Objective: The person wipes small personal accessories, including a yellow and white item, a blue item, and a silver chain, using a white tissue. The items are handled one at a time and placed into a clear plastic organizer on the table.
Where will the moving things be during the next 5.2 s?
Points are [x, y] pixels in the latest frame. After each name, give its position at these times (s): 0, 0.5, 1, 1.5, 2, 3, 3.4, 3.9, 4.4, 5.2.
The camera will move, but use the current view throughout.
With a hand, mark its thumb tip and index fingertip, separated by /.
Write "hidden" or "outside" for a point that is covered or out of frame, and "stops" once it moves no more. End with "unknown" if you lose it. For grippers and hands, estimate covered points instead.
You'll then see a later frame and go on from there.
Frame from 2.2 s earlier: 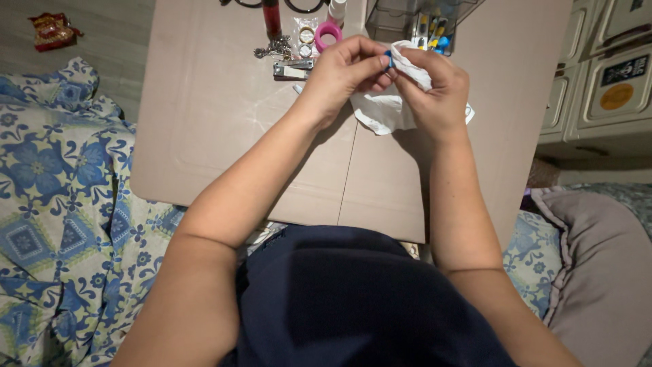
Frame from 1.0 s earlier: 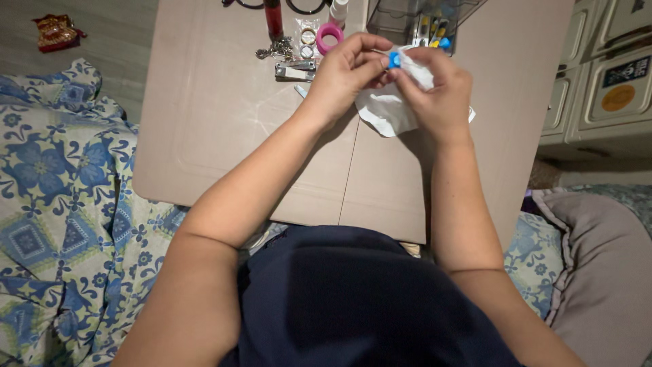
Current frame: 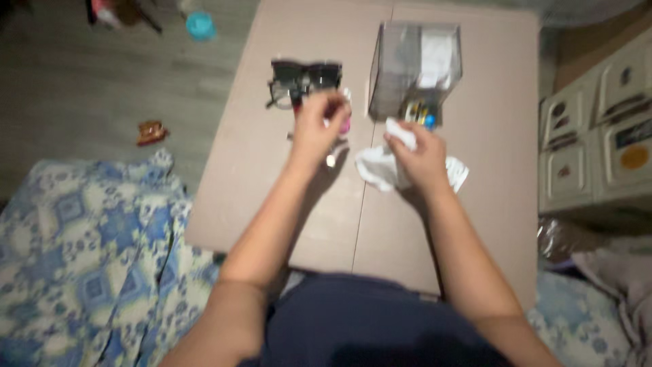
white tissue: [388, 160] [403, 144] [396, 146] [392, 144] [386, 147] [386, 149] [389, 143] [389, 147] stops
thin dark cord bracelet: hidden hidden hidden [370, 113] [381, 114] [386, 114] [383, 111] [388, 119] stops
left hand: [348, 107]/[343, 96] [303, 113]/[300, 109] [301, 87]/[303, 92] [369, 89]/[373, 93] [382, 105]/[387, 102] [384, 106]/[384, 105] [380, 101]/[384, 103] [386, 108]/[392, 107] stops
right hand: [389, 135]/[396, 124] [406, 114]/[412, 107] [400, 116]/[405, 110] [416, 107]/[400, 107] [391, 118]/[396, 106] [393, 112]/[394, 112] [400, 107]/[396, 104] [396, 111]/[398, 108] [395, 112]/[399, 114] [390, 117]/[393, 112]

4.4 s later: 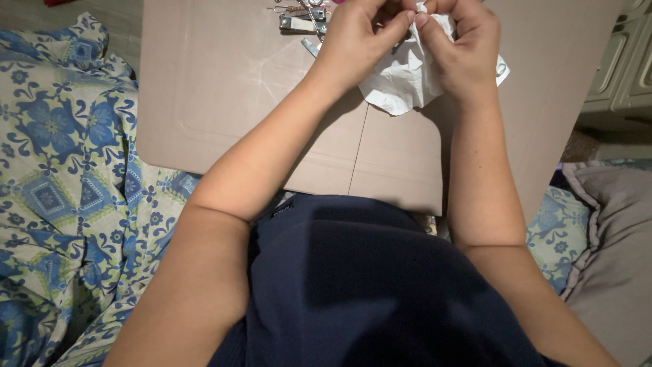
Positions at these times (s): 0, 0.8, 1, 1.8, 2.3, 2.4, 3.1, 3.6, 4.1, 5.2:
white tissue: [405, 73] [405, 75] [405, 75] [404, 83] [406, 76] [408, 77] [396, 84] [397, 82] stops
thin dark cord bracelet: [404, 35] [405, 28] [405, 26] [400, 35] [400, 30] [395, 31] [402, 26] [403, 34] [401, 32] [417, 10]
left hand: [412, 15]/[411, 13] [408, 10]/[408, 8] [407, 10]/[406, 7] outside/[404, 4] [396, 6]/[392, 14] [395, 4]/[391, 14] [403, 12]/[400, 19] [406, 20]/[405, 18] [399, 8]/[397, 15] [405, 23]/[402, 18]
right hand: [419, 16]/[424, 20] [410, 24]/[414, 17] [410, 26]/[415, 23] [418, 37]/[420, 33] [422, 27]/[427, 29] [421, 25]/[429, 30] [414, 18]/[418, 21] [416, 18]/[423, 16] [416, 22]/[423, 16] [424, 13]/[437, 5]

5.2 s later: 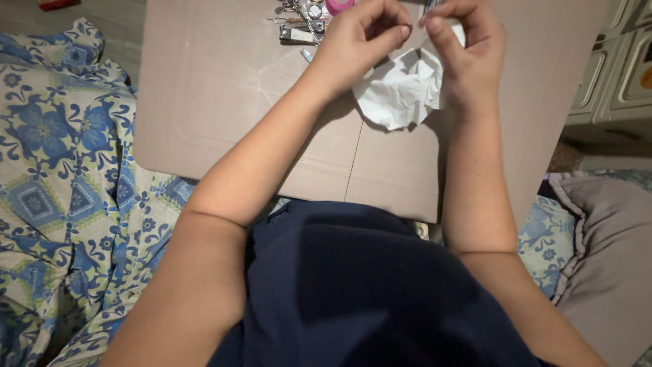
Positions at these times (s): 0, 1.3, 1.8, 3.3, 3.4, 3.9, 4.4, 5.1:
white tissue: [401, 88] [401, 88] [405, 88] [402, 92] [403, 93] [407, 90] [413, 79] [407, 86]
thin dark cord bracelet: [420, 20] [397, 35] [406, 43] [404, 46] [407, 50] [408, 47] [413, 35] [402, 41]
left hand: [407, 33]/[405, 28] [386, 15]/[386, 10] [397, 31]/[397, 17] [396, 38]/[396, 23] [403, 48]/[404, 34] [399, 48]/[395, 41] [396, 45]/[391, 38] [400, 43]/[399, 33]
right hand: [427, 24]/[439, 17] [420, 43]/[426, 38] [416, 47]/[421, 43] [417, 48]/[424, 48] [418, 48]/[423, 47] [426, 45]/[432, 45] [438, 30]/[440, 33] [407, 50]/[408, 37]

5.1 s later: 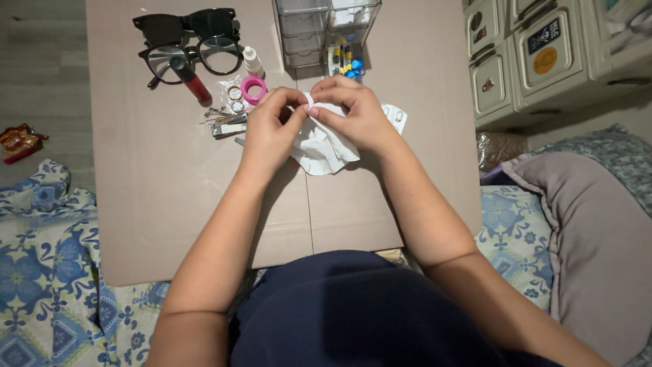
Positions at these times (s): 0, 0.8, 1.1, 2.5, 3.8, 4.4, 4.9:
white tissue: [325, 140] [322, 150] stops
thin dark cord bracelet: [308, 108] [305, 109] [298, 106] [304, 114] [304, 110] [294, 109] [303, 111]
left hand: [306, 110]/[303, 103] [296, 99]/[291, 95] [281, 94]/[274, 91] [299, 111]/[294, 108] [304, 118]/[300, 108] [278, 100]/[276, 98] [306, 116]/[303, 106]
right hand: [313, 114]/[312, 103] [323, 117]/[325, 111] [322, 119]/[324, 113] [309, 117]/[314, 109] stops

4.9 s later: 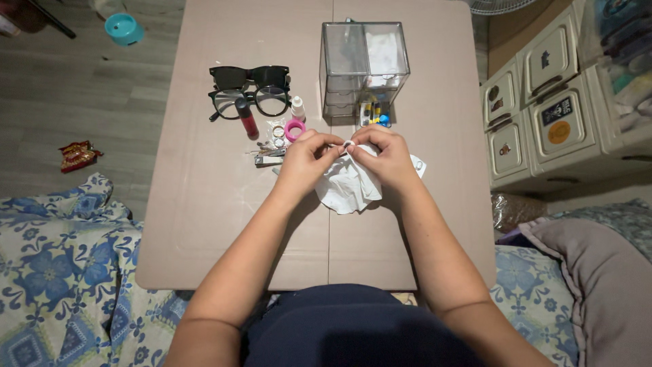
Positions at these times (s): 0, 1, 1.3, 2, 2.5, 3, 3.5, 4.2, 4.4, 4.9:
white tissue: [349, 182] [349, 182] [350, 182] [349, 183] [352, 183] [351, 184] [350, 185] [351, 183] [350, 180] [357, 170]
left hand: [342, 152]/[341, 143] [341, 151]/[339, 141] [342, 152]/[339, 148] [335, 144]/[334, 133] [339, 150]/[336, 146] [321, 134]/[323, 136] [343, 156]/[342, 147] [319, 131]/[315, 132] [331, 140]/[325, 134] [330, 141]/[326, 139]
right hand: [350, 150]/[354, 148] [354, 150]/[358, 147] [354, 151]/[359, 148] [355, 151]/[359, 148] [356, 151]/[360, 149] [356, 151]/[361, 149] [352, 153]/[356, 150] [355, 150]/[359, 149] [356, 147]/[360, 146] [368, 137]/[372, 138]

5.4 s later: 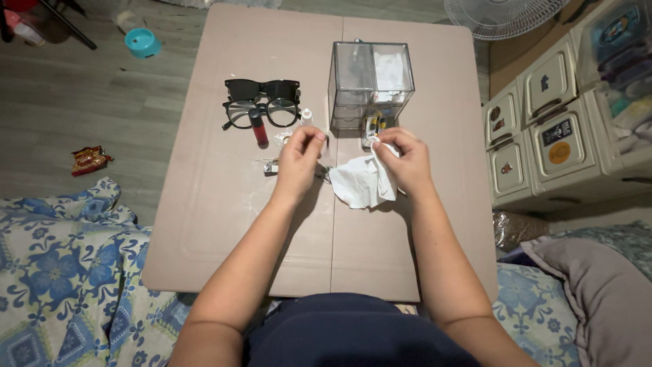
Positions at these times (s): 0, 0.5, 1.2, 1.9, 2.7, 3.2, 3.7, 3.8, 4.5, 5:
white tissue: [364, 179] [356, 187] [359, 185] [356, 189] [356, 188] [355, 189] [352, 186] [352, 187] [353, 188] [355, 199]
thin dark cord bracelet: [325, 159] [346, 159] [343, 155] [348, 159] [346, 158] [342, 156] [343, 157] [344, 156] [333, 164] [335, 166]
left hand: [323, 138]/[323, 141] [348, 159]/[348, 158] [336, 146]/[337, 147] [347, 161]/[349, 154] [344, 161]/[345, 146] [337, 150]/[335, 146] [344, 157]/[343, 153] [346, 158]/[344, 154] [333, 148]/[331, 144] [339, 150]/[340, 144]
right hand: [375, 146]/[377, 144] [355, 165]/[355, 155] [365, 160]/[369, 158] [356, 162]/[359, 160] [355, 161]/[359, 160] [356, 162]/[360, 160] [353, 163]/[352, 153] [352, 163]/[351, 156] [359, 158]/[368, 155] [357, 164]/[359, 152]

